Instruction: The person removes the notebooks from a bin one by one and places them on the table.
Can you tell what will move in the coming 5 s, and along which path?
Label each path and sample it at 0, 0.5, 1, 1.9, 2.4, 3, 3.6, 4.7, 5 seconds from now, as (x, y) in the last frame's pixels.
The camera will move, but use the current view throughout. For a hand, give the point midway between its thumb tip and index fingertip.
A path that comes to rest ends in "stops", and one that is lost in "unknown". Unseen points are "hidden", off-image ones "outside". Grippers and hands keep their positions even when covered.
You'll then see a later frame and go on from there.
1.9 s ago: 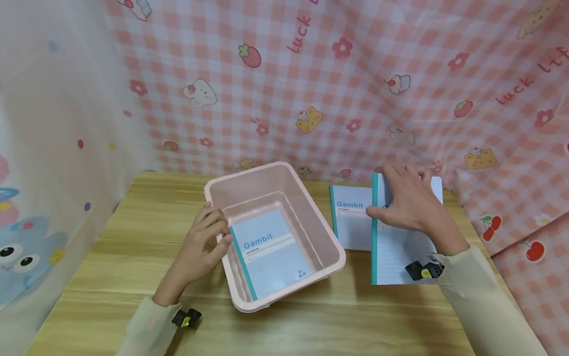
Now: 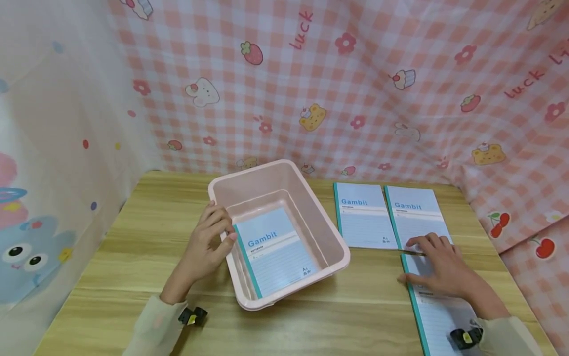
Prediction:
right hand: (396, 257) (382, 236) (356, 210) (309, 178) (275, 174) (245, 192) (238, 215) (245, 234) (241, 228)

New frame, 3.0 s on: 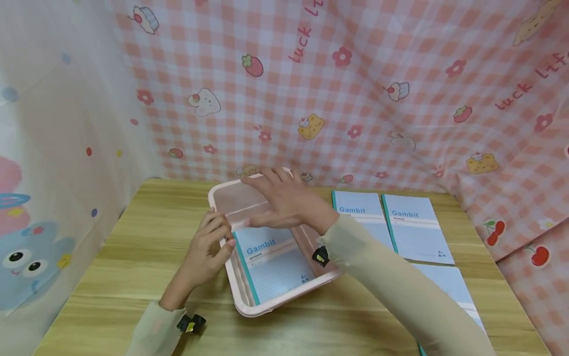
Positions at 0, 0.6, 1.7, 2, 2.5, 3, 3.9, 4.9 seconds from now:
blue Gambit notebook with teal spine: (273, 259) (273, 259) (273, 259) (272, 258) (273, 256) (274, 252) (275, 240) (277, 224)
right hand: (245, 199) (238, 221) (244, 240) (240, 234) (238, 232) (242, 231) (237, 212) (233, 186)

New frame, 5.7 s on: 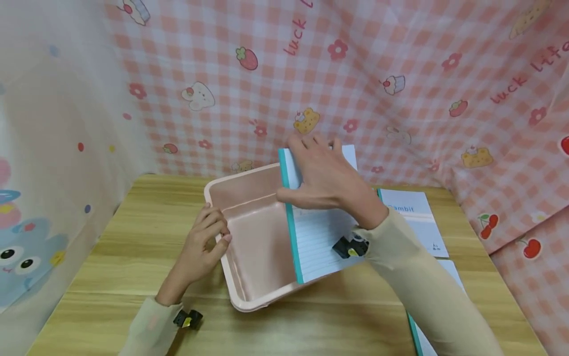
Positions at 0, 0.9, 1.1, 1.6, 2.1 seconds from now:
blue Gambit notebook with teal spine: (324, 214) (390, 243) (390, 257) (376, 285) (372, 298)
right hand: (281, 168) (352, 203) (353, 214) (334, 242) (332, 256)

